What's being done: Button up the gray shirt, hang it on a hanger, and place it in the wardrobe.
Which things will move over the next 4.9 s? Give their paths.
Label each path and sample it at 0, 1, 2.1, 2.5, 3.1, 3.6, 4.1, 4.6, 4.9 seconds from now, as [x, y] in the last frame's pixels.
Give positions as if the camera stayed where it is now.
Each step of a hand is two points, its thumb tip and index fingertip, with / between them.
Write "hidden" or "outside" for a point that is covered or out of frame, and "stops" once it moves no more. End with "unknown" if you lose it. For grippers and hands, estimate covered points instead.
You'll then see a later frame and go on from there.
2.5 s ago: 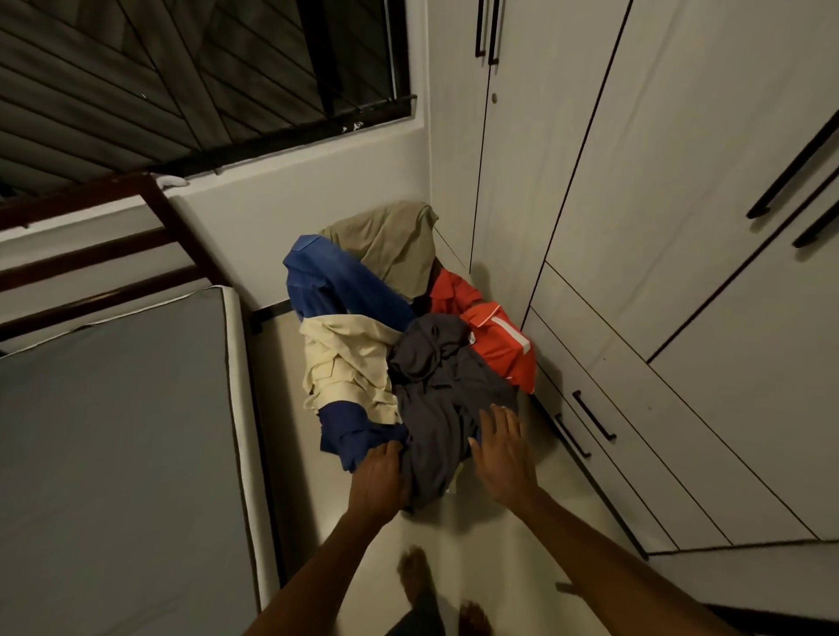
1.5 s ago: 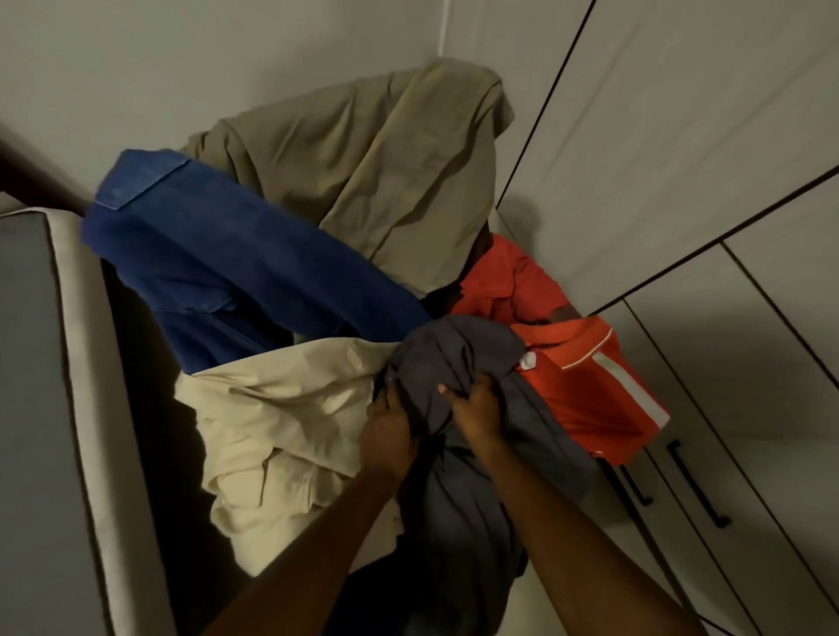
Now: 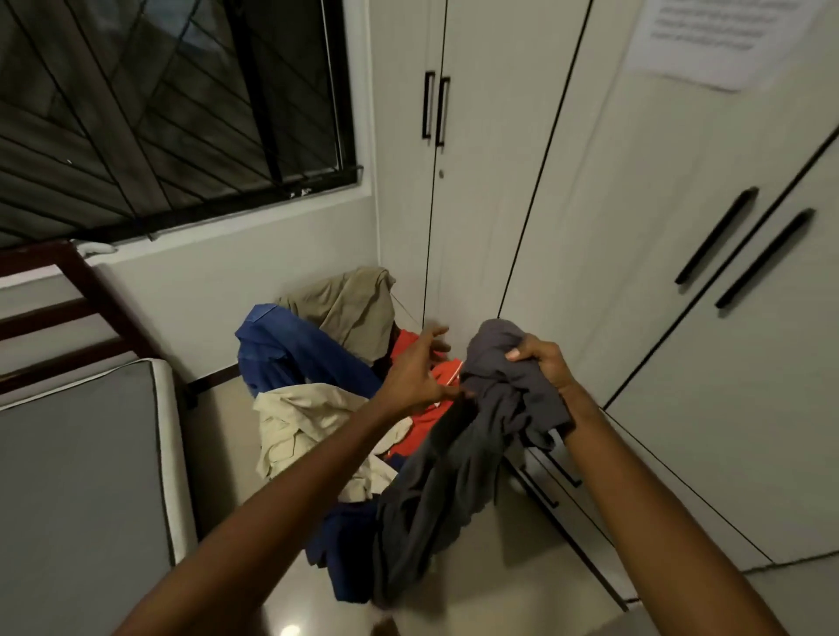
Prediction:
gray hooded button-up shirt: [465, 446] outside hidden hidden outside hidden outside outside outside
left hand: [474, 396]/[454, 336] outside/[547, 579] outside unknown
right hand: [508, 355]/[488, 346] outside unknown

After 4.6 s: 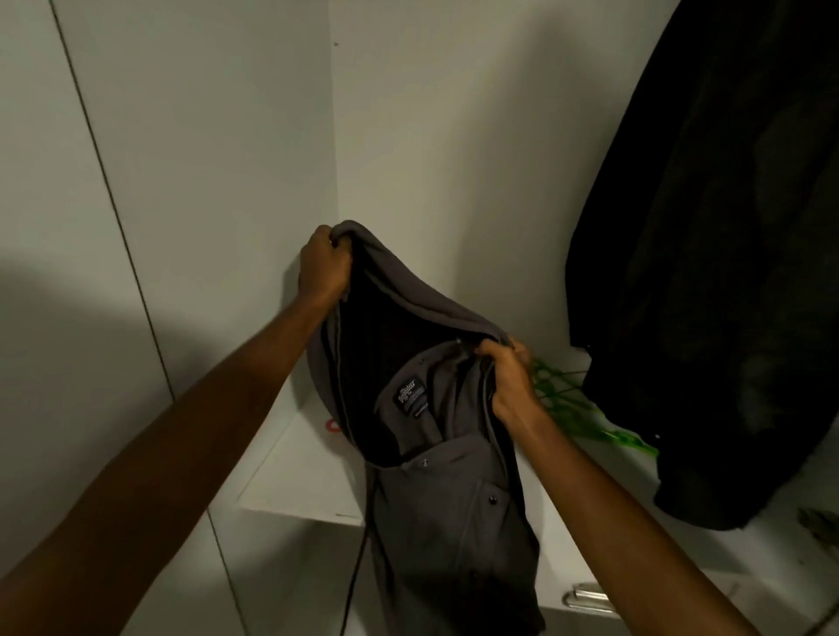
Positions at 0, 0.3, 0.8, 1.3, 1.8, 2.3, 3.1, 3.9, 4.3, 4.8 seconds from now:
gray hooded button-up shirt: [433, 452] [421, 476] [423, 498] [427, 498] [400, 484] [409, 498] [411, 490] [400, 496] [397, 509] [390, 503]
green plastic hanger: [453, 343] [453, 343] [453, 343] [453, 343] [453, 343] [453, 343] [449, 306] [356, 248] [353, 333] [394, 339]
left hand: [340, 240]/[342, 251] [364, 289]/[358, 287] [357, 388]/[326, 389] [350, 419]/[347, 420] [338, 358]/[325, 360] [394, 401]/[341, 400] [368, 406]/[346, 409] [333, 372]/[337, 370] [323, 369]/[326, 368] [316, 349]/[321, 357]
right hand: [470, 356]/[471, 351] [422, 401]/[433, 422] [448, 381]/[440, 395] [448, 393]/[443, 409] [445, 378]/[444, 390] [433, 382]/[435, 390] [458, 351]/[466, 349] [383, 303]/[371, 299] [384, 372]/[373, 366] [427, 369]/[415, 363]

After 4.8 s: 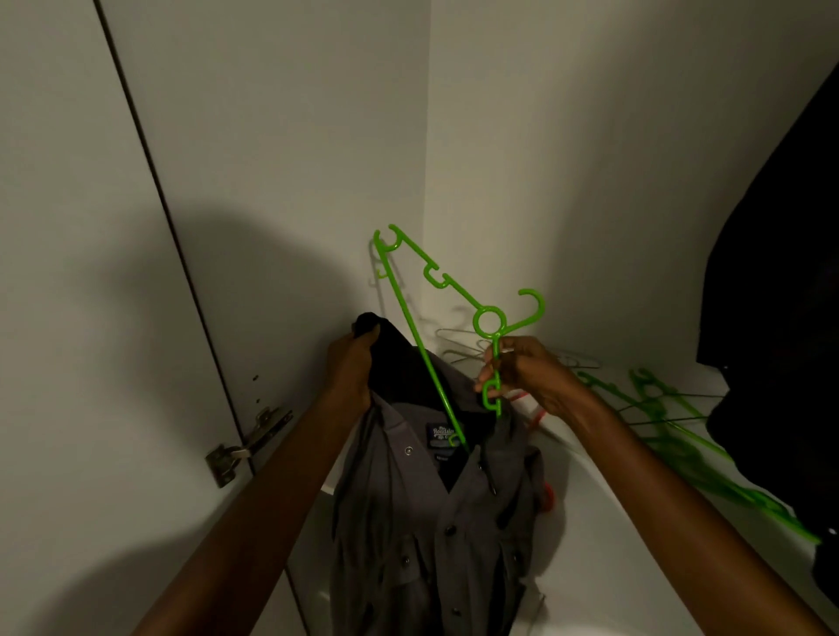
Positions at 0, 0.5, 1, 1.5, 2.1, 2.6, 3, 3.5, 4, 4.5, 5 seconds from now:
gray hooded button-up shirt: [435, 511] [436, 480] [460, 449] [467, 472] [461, 479] [462, 472] [466, 493] [460, 517] [463, 516] [458, 519] [456, 518]
green plastic hanger: [452, 338] [467, 334] [524, 330] [508, 364] [513, 368] [495, 371] [506, 385] [497, 408] [497, 408] hidden hidden
left hand: [377, 330]/[382, 339] [408, 273]/[409, 283] [443, 248]/[438, 255] [410, 284]/[402, 281] [419, 272]/[417, 277] [432, 241]/[423, 242] [470, 310]/[454, 308] [481, 429]/[478, 420] [472, 431]/[470, 430] [472, 449]/[466, 433] [472, 441]/[469, 433]
right hand: [499, 369]/[484, 361] [505, 385]/[499, 370] [600, 374]/[580, 365] [558, 399]/[565, 404] [520, 360]/[507, 350] [478, 377]/[476, 377] [494, 388]/[504, 385] [525, 419]/[545, 461] [506, 435]/[504, 433] [487, 450]/[484, 442] [483, 445]/[479, 436]

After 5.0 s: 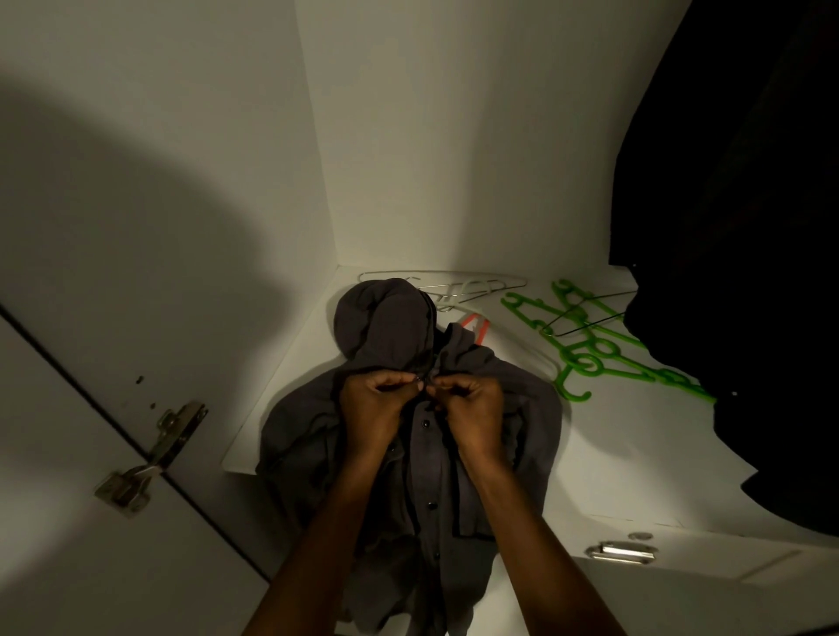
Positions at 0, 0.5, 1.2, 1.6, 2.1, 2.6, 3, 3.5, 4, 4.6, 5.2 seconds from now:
gray hooded button-up shirt: [417, 466] [416, 468] [416, 465] [416, 467] [416, 469] [419, 455] [419, 454] [422, 450] [417, 396] [447, 243] [478, 126]
green plastic hanger: hidden hidden hidden hidden hidden hidden [422, 343] [410, 318] [389, 232] outside outside
left hand: [419, 386]/[415, 379] [418, 385]/[416, 382] [412, 386]/[416, 380] [412, 387]/[417, 379] [409, 390]/[416, 383] [450, 326]/[397, 307] [377, 300]/[371, 315] [318, 300]/[330, 304] [289, 196]/[301, 183] outside outside
right hand: [431, 388]/[426, 381] [434, 393]/[427, 394] [434, 392]/[425, 396] [432, 391]/[429, 408] [428, 393]/[424, 408] [469, 376]/[492, 357] [461, 380]/[489, 365] [465, 357]/[491, 330] [469, 268]/[495, 253] [564, 6]/outside outside

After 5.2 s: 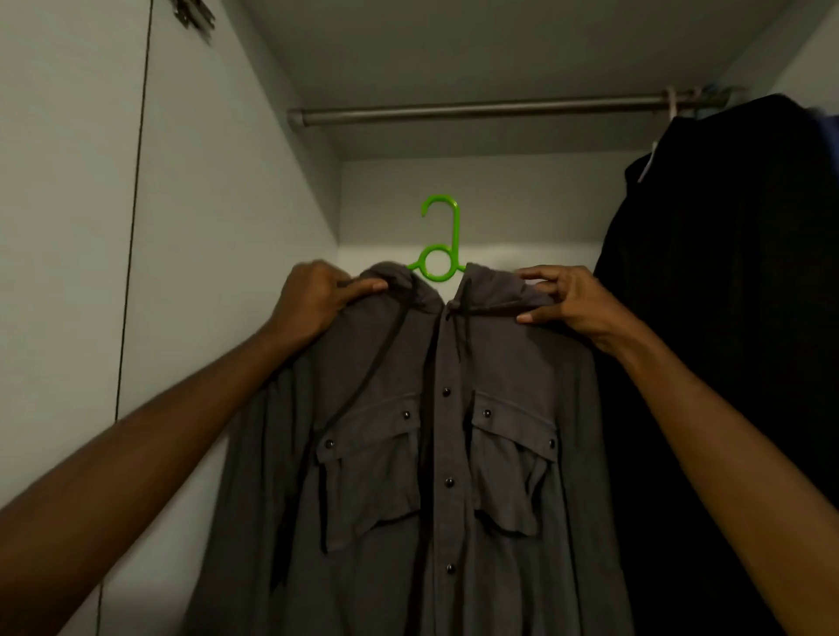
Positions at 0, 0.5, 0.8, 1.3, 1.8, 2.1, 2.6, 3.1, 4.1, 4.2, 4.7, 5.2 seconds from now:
gray hooded button-up shirt: [439, 466] [458, 446] [472, 415] [493, 375] [569, 341] [625, 315] [654, 304] [657, 327] [617, 378] [622, 379] [636, 398] [657, 444]
green plastic hanger: [438, 264] [443, 222] [457, 212] [500, 186] [574, 146] [619, 124] [618, 129] [611, 156] [587, 187] [587, 187] hidden hidden
left hand: [381, 274]/[329, 304] [383, 327]/[347, 302] [363, 316]/[367, 283] [386, 271]/[390, 242] [458, 245]/[456, 220] [507, 226]/[504, 206] [550, 229]/[547, 218] [571, 257]/[556, 254] [616, 465]/[605, 448] [612, 462]/[604, 460] [604, 476]/[603, 466] [526, 635]/[496, 571]
right hand: [519, 322]/[519, 299] [545, 251]/[574, 273] [557, 243]/[585, 262] [615, 266]/[603, 253] [708, 153]/[712, 161] [766, 115]/[774, 119] [751, 96]/[762, 97] [721, 153]/[759, 135] [701, 487]/[724, 456] [724, 488]/[757, 459] [781, 527]/outside outside/[807, 594]

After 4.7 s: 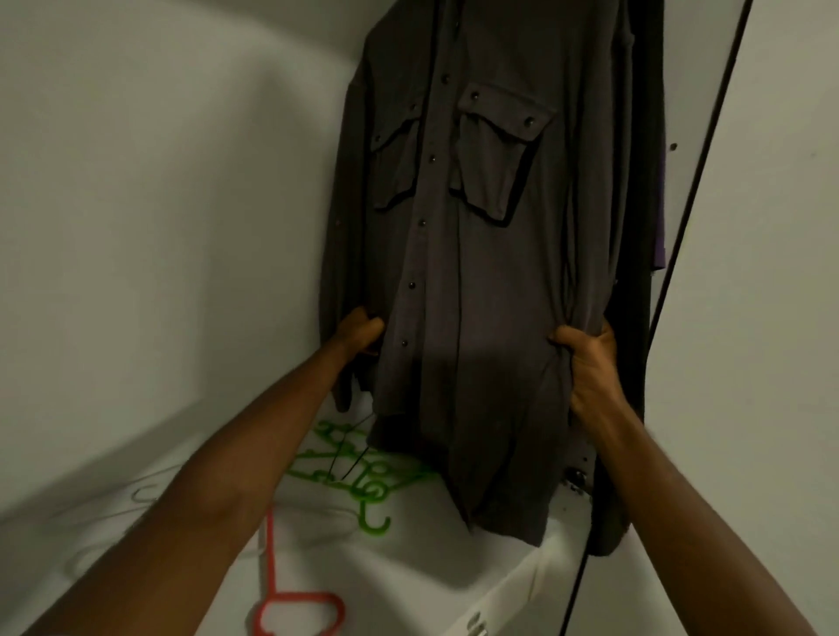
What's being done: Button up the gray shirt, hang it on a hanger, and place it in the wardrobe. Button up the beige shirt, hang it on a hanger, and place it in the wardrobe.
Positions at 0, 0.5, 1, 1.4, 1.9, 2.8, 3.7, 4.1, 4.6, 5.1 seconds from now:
gray hooded button-up shirt: [465, 243] [517, 281] [517, 281] [517, 281] hidden hidden hidden hidden hidden hidden
left hand: [391, 321]/[384, 313] [349, 476]/[307, 435] outside unknown
right hand: [542, 332]/[565, 304] [542, 426]/[571, 371] outside/[359, 617] unknown

